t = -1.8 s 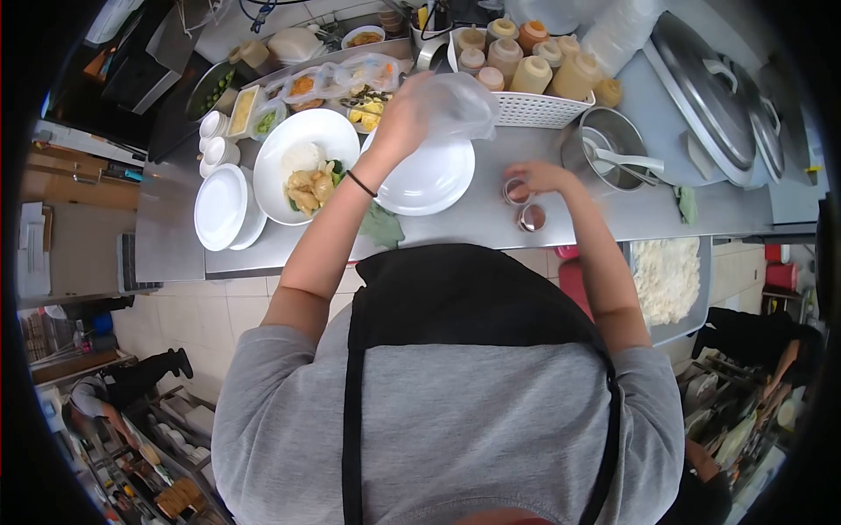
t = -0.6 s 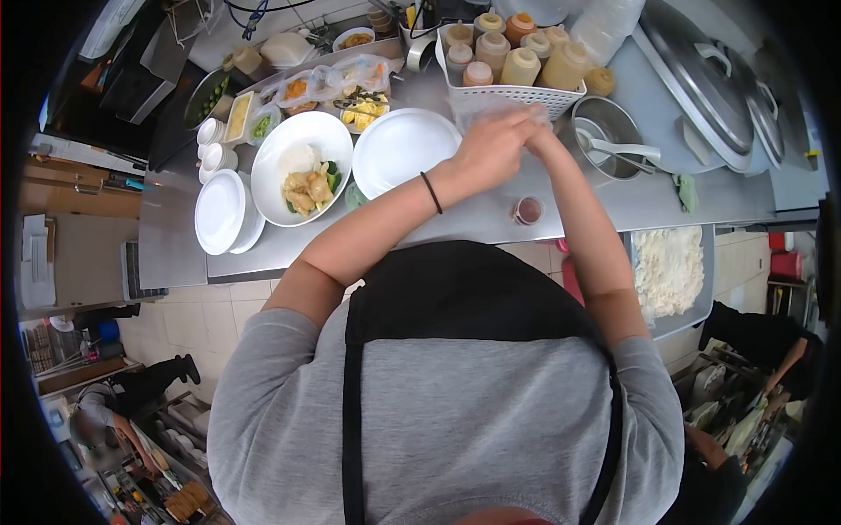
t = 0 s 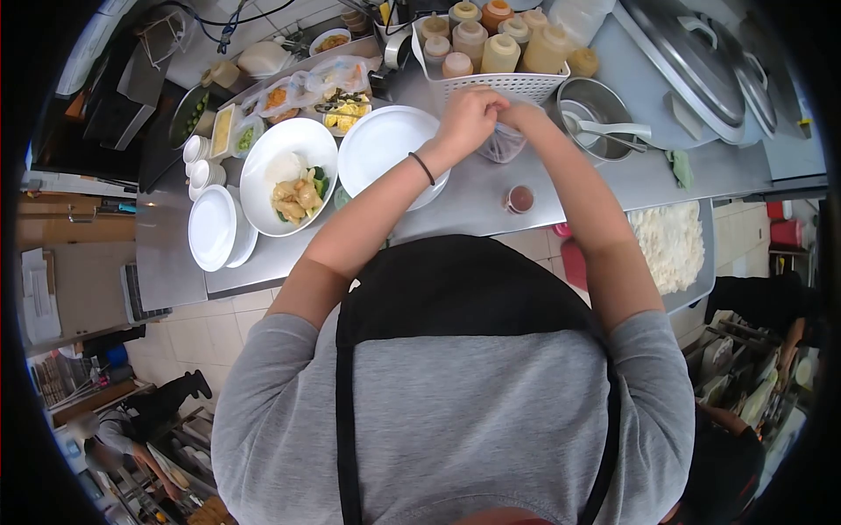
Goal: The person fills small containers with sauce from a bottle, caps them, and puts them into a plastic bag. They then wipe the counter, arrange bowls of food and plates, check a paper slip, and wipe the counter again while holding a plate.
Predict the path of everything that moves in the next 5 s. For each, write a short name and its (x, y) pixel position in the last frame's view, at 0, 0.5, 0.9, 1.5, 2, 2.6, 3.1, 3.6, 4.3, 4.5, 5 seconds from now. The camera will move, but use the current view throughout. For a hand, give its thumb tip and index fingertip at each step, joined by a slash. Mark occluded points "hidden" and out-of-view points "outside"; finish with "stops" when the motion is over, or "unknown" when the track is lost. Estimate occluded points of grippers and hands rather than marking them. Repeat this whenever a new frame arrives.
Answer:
clear plastic bag: (501, 140) (498, 131) (501, 129) (497, 140) (480, 128) (483, 117) stops
left hand: (497, 104)/(504, 100) (487, 111)/(493, 101) (468, 134)/(480, 113) (477, 121)/(489, 91) (454, 110)/(463, 82) (199, 141)/(201, 140) (198, 98)/(193, 101) (215, 95)/(214, 97) (217, 105)/(216, 113) (214, 109)/(212, 115) (160, 124)/(163, 118)
right hand: (497, 113)/(495, 113) (507, 122)/(501, 118) (512, 201)/(505, 192) (470, 113)/(470, 104) (482, 117)/(482, 108) (532, 172)/(537, 162) (535, 179)/(545, 165) (533, 196)/(547, 185) (527, 195)/(537, 183) (527, 192)/(538, 181) (540, 171)/(546, 159)

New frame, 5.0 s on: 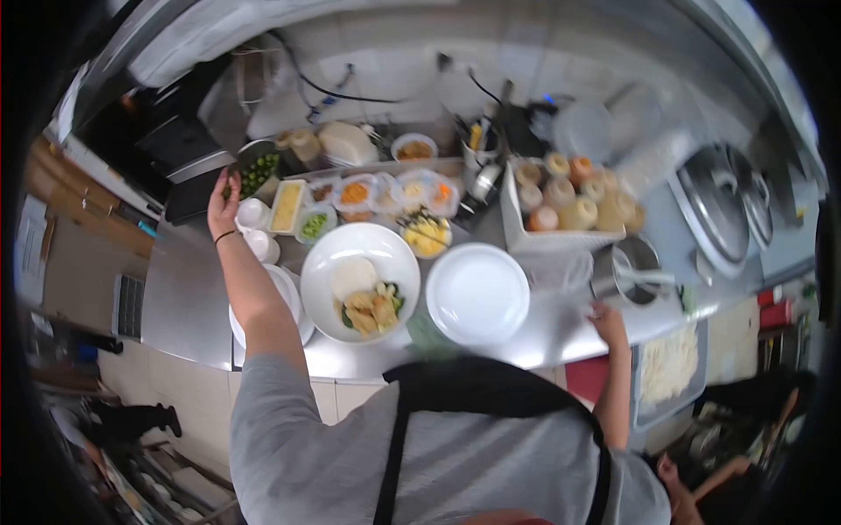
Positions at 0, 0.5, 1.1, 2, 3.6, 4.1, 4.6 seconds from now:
clear plastic bag: (559, 269) (560, 277) (570, 288) (564, 327) (629, 324) (581, 269) (586, 286)
handful of small green limes: (227, 188) (589, 273) hidden hidden (621, 336) hidden hidden
left hand: (224, 171)/(227, 165) (595, 292)/(599, 278) (586, 291)/(575, 283) (579, 313)/(574, 293) (650, 312)/(648, 303) (599, 263)/(593, 255) (609, 296)/(613, 286)
right hand: (587, 315)/(592, 303) (587, 288)/(585, 281) (606, 287)/(607, 284) (570, 306)/(571, 298) (625, 287)/(630, 283) (611, 281)/(609, 280) (624, 290)/(616, 291)

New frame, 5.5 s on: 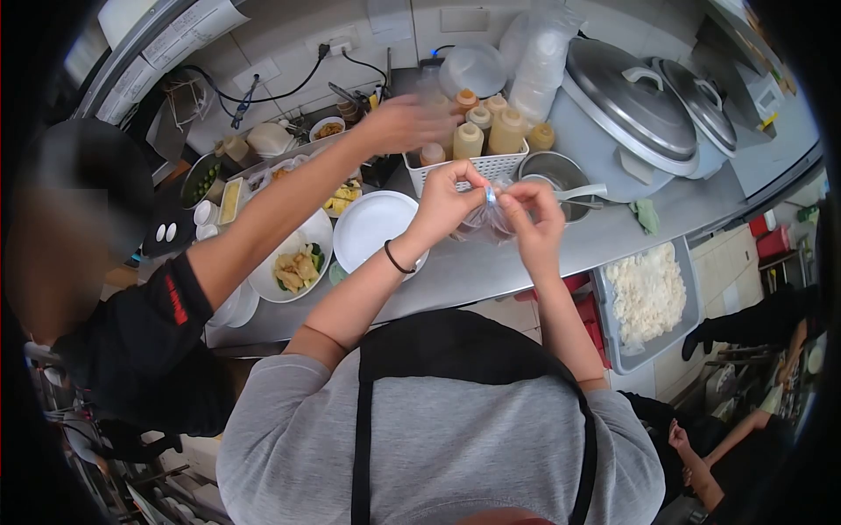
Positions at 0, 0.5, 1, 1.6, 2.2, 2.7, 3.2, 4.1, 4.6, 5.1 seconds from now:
clear plastic bag: (486, 219) (502, 229) (505, 238) (454, 227) stops
green wiping cloth: (336, 273) (336, 273) (336, 273) (336, 273) (336, 273) (331, 291) (334, 357) (340, 372) (273, 374) (285, 359)
left hand: (489, 189)/(485, 185) (517, 196)/(517, 199) (508, 220)/(504, 221) (414, 212)/(406, 185) (295, 286)/(293, 276) (358, 303)/(354, 288) (347, 339)/(340, 339) (318, 464)/(317, 460) (329, 457)/(334, 460) (351, 482)/(358, 489)
right hand: (500, 198)/(506, 185) (523, 180)/(523, 178) (533, 181)/(535, 180) (359, 80)/(361, 66) (472, 235)/(476, 231) (439, 243)/(437, 238) (362, 321)/(356, 324) (346, 341)/(320, 328) (293, 339)/(272, 333) (317, 340)/(291, 337)

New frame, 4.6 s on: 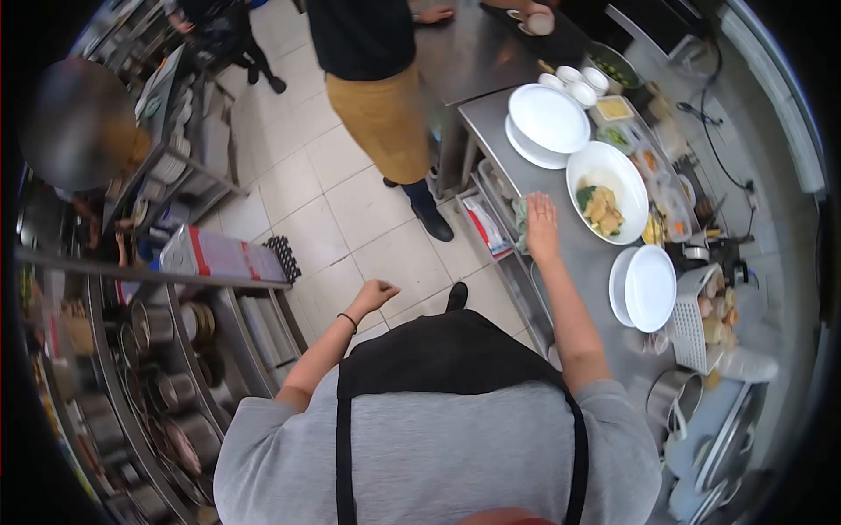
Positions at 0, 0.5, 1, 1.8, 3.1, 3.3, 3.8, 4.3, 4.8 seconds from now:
green wiping cloth: (524, 223) (545, 245) (508, 184) (630, 374) (611, 351) (576, 280) (485, 141) (429, 76) (414, 21)
left hand: (397, 288)/(390, 291) (351, 307)/(344, 316) (398, 274)/(392, 277) (397, 246)/(393, 245) (450, 216)/(439, 217) (410, 212)/(402, 209) (345, 193)/(335, 199) (319, 210)/(313, 218) (311, 181)/(307, 190)
right hand: (538, 222)/(539, 198) (550, 252)/(548, 225) (520, 193)/(516, 168) (642, 362)/(653, 365) (605, 346)/(623, 341) (565, 270)/(581, 256) (472, 136)/(470, 118) (419, 68)/(443, 57) (402, 15)/(423, 7)

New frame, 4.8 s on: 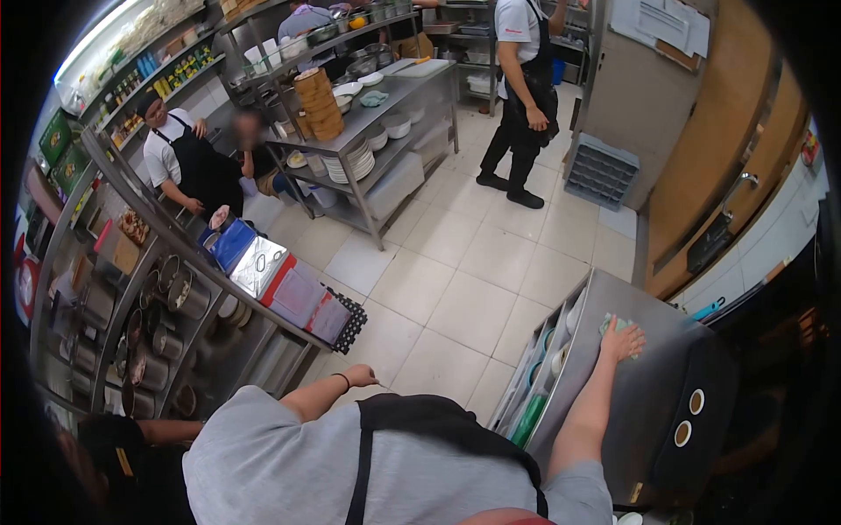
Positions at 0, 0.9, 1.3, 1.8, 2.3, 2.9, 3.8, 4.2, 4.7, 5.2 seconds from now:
green wiping cloth: (618, 332) (571, 474) (655, 372) (618, 408) (538, 475) outside hidden hidden outside hidden
left hand: (377, 380)/(370, 377) (426, 358)/(420, 356) (438, 371)/(436, 369) (451, 364)/(450, 359) (444, 384)/(444, 380) (446, 412)/(444, 405) (436, 511)/(439, 506) (451, 502)/(452, 495) (440, 514)/(435, 500) (439, 504)/(434, 495)
right hand: (615, 316)/(640, 324) (559, 452)/(588, 464) (643, 346)/(664, 355) (608, 390)/(627, 385) (530, 458)/(552, 464) outside unknown

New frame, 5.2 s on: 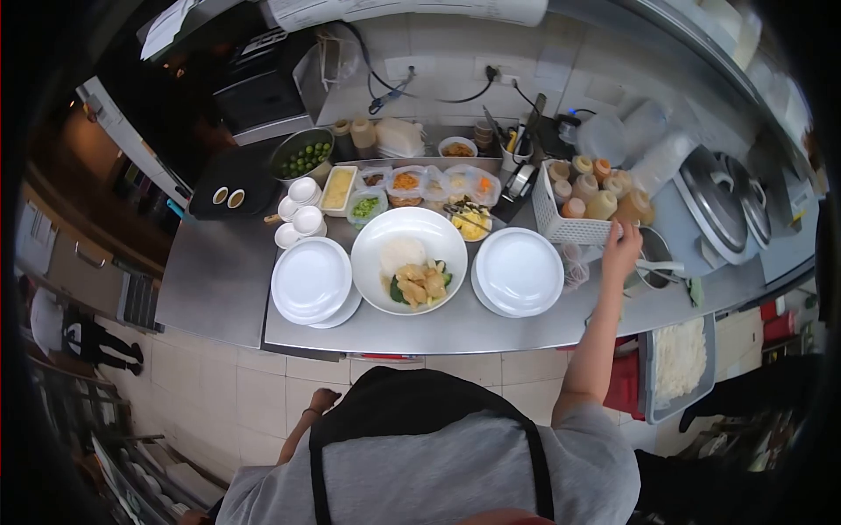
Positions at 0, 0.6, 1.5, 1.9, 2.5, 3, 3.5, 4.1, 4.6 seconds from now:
green wiping cloth: (577, 310) (603, 295) (603, 295) (603, 295) (601, 307) (603, 292) (652, 315) (592, 288) (592, 288)
left hand: (340, 389)/(336, 396) (315, 390)/(311, 396) (347, 394)/(341, 396) (350, 381)/(346, 383) (371, 364)/(367, 363) (375, 365)/(371, 363) (372, 371)/(368, 368) (383, 378)/(375, 381) (376, 392)/(367, 397)
right hand: (612, 220)/(618, 216) (545, 116)/(556, 112) (563, 122)/(564, 123) (590, 120)/(588, 114) (605, 305)/(604, 297) (604, 304)/(603, 289) (643, 305)/(641, 308) (642, 207)/(660, 194) (659, 182)/(683, 164)

